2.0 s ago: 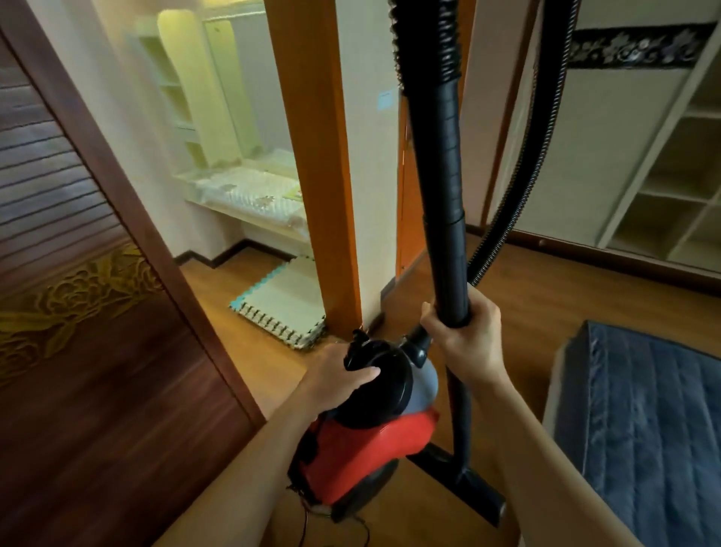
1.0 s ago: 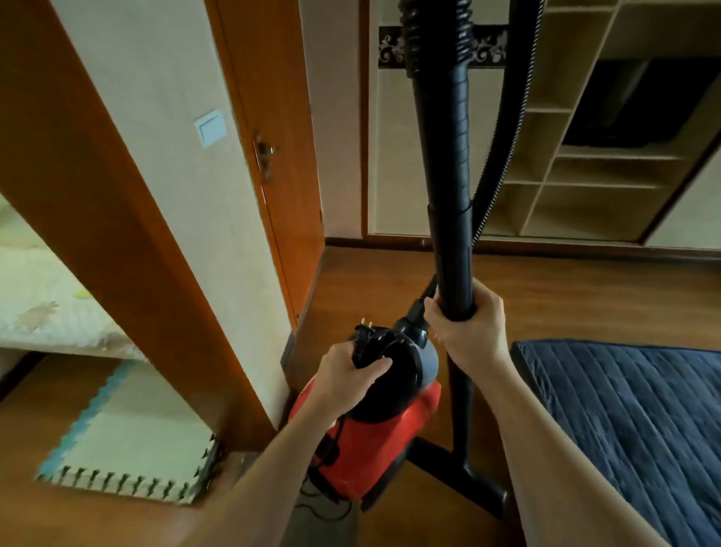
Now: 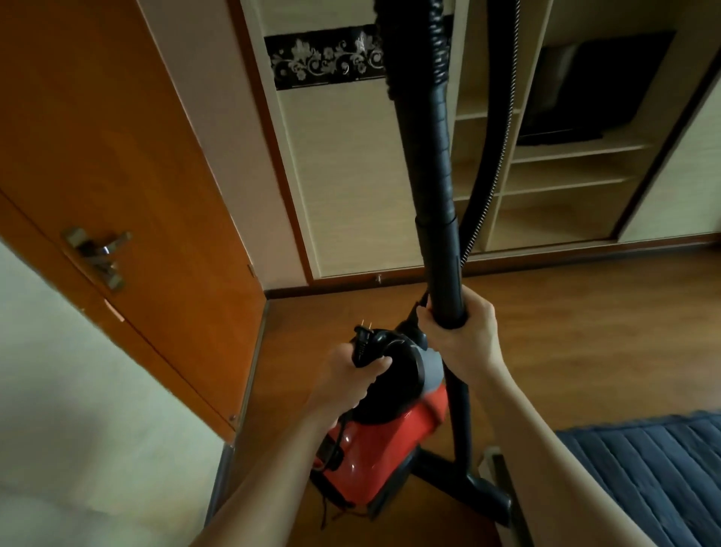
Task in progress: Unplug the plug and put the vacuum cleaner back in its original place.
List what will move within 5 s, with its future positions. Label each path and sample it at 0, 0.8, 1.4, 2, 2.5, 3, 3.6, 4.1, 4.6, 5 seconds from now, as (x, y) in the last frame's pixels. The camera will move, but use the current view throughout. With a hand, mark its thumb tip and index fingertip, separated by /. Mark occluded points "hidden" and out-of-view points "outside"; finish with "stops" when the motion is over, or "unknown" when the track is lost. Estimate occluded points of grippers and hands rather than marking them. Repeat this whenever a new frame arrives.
red and black canister vacuum cleaner: (381, 424) (410, 251) (484, 213) (586, 181) (661, 165) (715, 144) outside outside outside outside
black vacuum wand with hose and floor nozzle: (444, 276) (473, 168) (560, 152) (670, 124) outside outside outside outside outside outside
black power cord with plug: (362, 342) (420, 216) (498, 185) (603, 155) (685, 142) outside outside outside outside outside
left hand: (391, 358)/(378, 376) (431, 227)/(421, 231) (508, 196)/(500, 197) (614, 164)/(610, 162) (693, 152)/(686, 148) outside outside outside outside outside
right hand: (421, 314)/(432, 313) (455, 184)/(460, 184) (539, 167)/(544, 167) (645, 140)/(650, 135) outside outside outside outside outside outside

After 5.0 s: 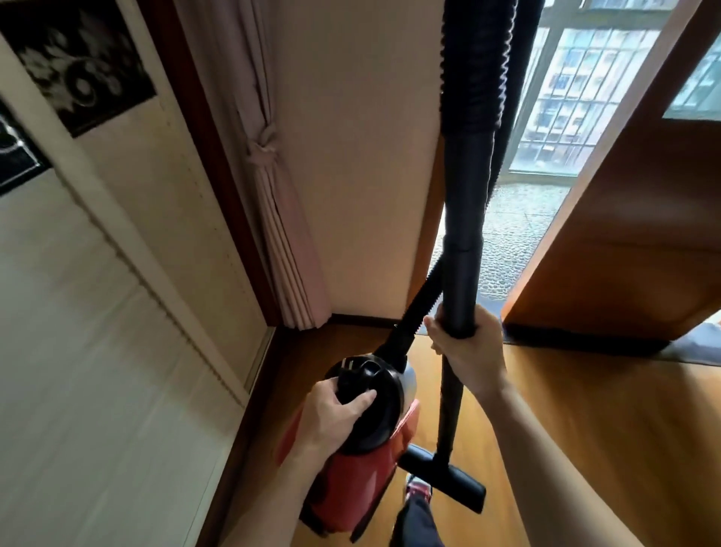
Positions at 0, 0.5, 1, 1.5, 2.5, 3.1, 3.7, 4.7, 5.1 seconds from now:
red and black canister vacuum cleaner: (360, 451) (364, 338) (345, 320) (332, 347) (331, 373) (338, 370) stops
black vacuum wand with hose and floor nozzle: (461, 293) (404, 218) (379, 201) (354, 232) (342, 261) (344, 276) (347, 272) (346, 278) (345, 281)
black power cord with plug: (347, 381) (350, 278) (330, 260) (314, 299) (317, 345) (324, 346) (329, 342) (330, 344) (328, 349)
left hand: (374, 392)/(368, 396) (369, 287)/(362, 296) (347, 264)/(344, 271) (328, 302)/(326, 306) (327, 347)/(326, 352) (334, 344)/(334, 349) (338, 341)/(337, 347) (339, 343)/(338, 347) (337, 348)/(337, 352)
right hand: (426, 321)/(439, 329) (394, 228)/(400, 217) (369, 210)/(377, 200) (343, 242)/(349, 243) (332, 271)/(336, 271) (333, 284)/(337, 288) (337, 281)/(340, 284) (335, 285)/(338, 290) (333, 290)/(337, 293)

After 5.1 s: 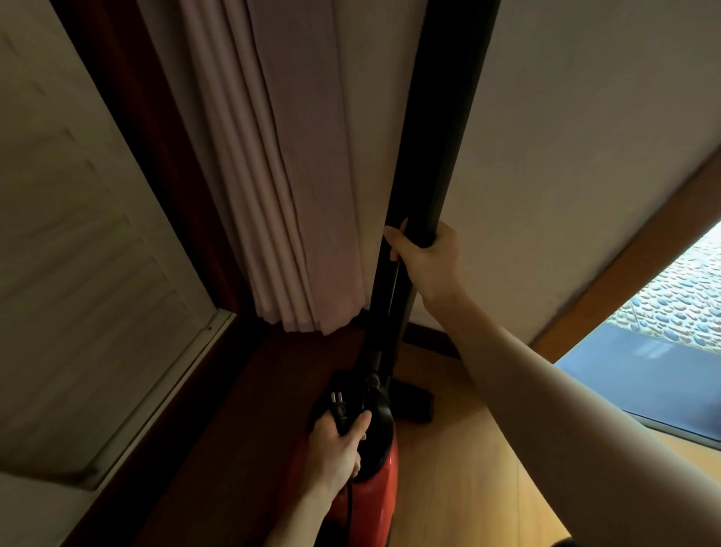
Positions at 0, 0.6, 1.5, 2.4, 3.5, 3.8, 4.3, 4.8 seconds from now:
red and black canister vacuum cleaner: (365, 465) (350, 474) stops
black vacuum wand with hose and floor nozzle: (421, 226) (407, 232) (378, 353) stops
black power cord with plug: (339, 412) (327, 404) (264, 505) outside outside outside outside outside
left hand: (366, 414)/(362, 426) (341, 392)/(349, 401) (280, 481)/(297, 497) outside/(303, 539) outside outside (327, 545)/(346, 467) (300, 545)/(339, 462)
right hand: (388, 233)/(397, 248) (390, 269)/(414, 237) (362, 504)/(385, 428) outside outside outside outside outside

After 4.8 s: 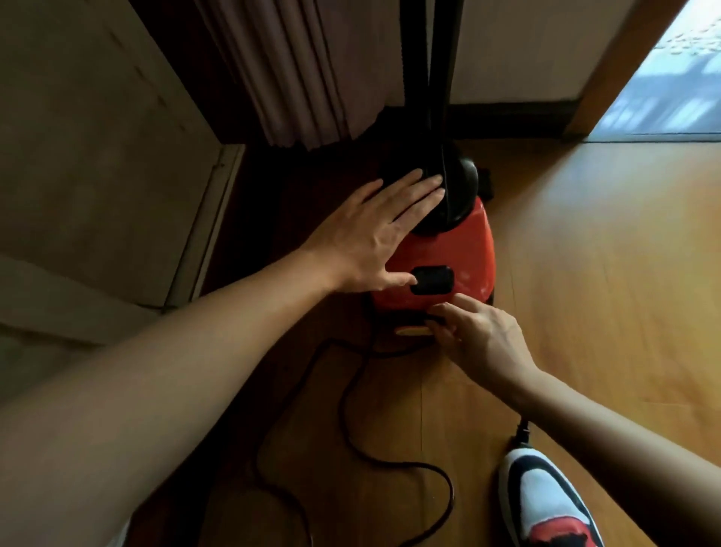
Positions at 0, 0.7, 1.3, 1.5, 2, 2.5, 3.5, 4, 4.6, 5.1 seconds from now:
black power cord with plug: (377, 354) (421, 359) (396, 363) (386, 362) (367, 365) (457, 377) (462, 402) (401, 408) (482, 374) (496, 376)
left hand: (416, 283)/(437, 188) (421, 308)/(396, 232) (397, 297)/(409, 246) (392, 294)/(408, 247) (397, 266)/(442, 202) (415, 291)/(439, 203) (426, 288)/(449, 202) (403, 279)/(449, 222) (402, 314)/(429, 251) (404, 315)/(431, 252)
right hand: (434, 324)/(429, 312) (443, 188)/(462, 137) (437, 324)/(433, 345) (409, 342)/(408, 345) (376, 333)/(372, 333) (457, 339)/(461, 356) (460, 322)/(433, 335) (392, 336)/(380, 362) (481, 348)/(495, 376) (504, 329)/(487, 333)

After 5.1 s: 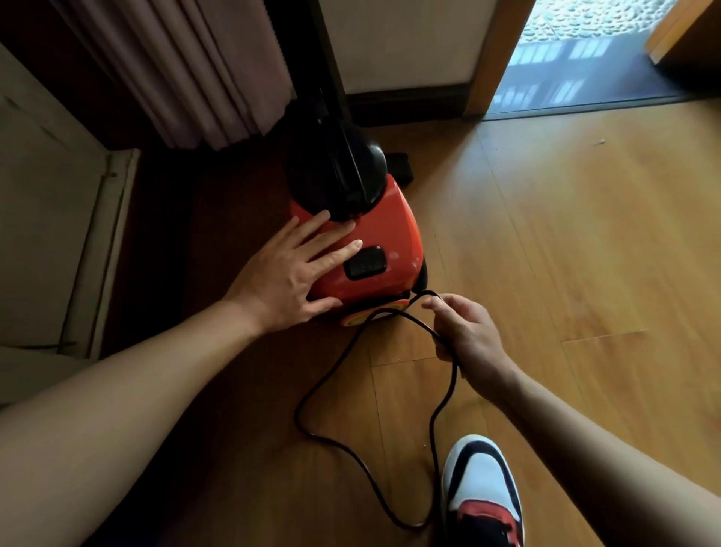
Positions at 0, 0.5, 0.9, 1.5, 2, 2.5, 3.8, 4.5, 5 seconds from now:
black power cord with plug: (434, 344) (424, 359) (376, 467) (377, 460) (417, 385) (374, 381) (354, 384) (436, 365) (406, 371)
right hand: (435, 299)/(421, 306) (427, 288)/(402, 292) (333, 323)/(315, 344) (350, 330)/(356, 345) (436, 277)/(444, 300) (399, 301)/(381, 323) (357, 327)/(366, 331) (464, 268)/(471, 280) (451, 286)/(443, 290)

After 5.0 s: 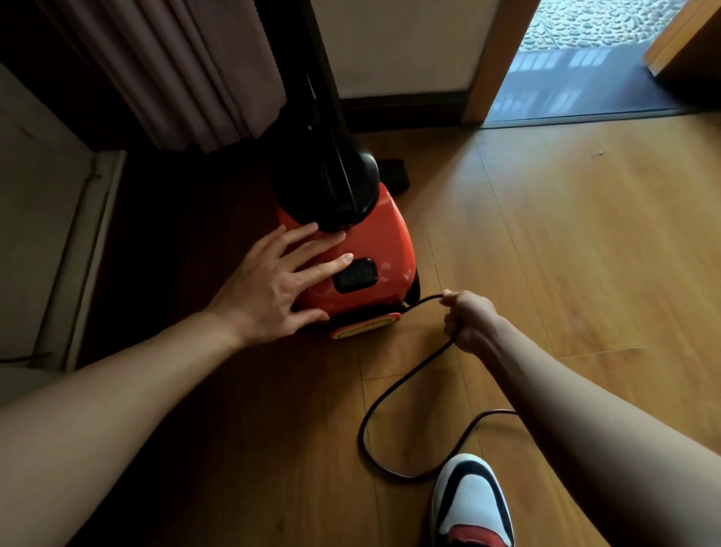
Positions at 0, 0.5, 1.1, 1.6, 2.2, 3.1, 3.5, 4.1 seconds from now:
black power cord with plug: (397, 386) (408, 384) (366, 492) (356, 470) (546, 378) (435, 423) (382, 443) (359, 444)
left hand: (328, 319)/(345, 249) (327, 319)/(344, 248) (328, 318)/(347, 249) (330, 323)/(346, 250) (338, 346)/(342, 256) (325, 347)/(345, 254) (336, 311)/(348, 250) (332, 329)/(345, 254)
right hand: (444, 299)/(436, 303) (449, 282)/(439, 294) (337, 329)/(337, 344) (322, 341)/(314, 361) (418, 324)/(432, 342) (390, 304)/(370, 322) (331, 323)/(325, 350) (318, 331)/(307, 355)

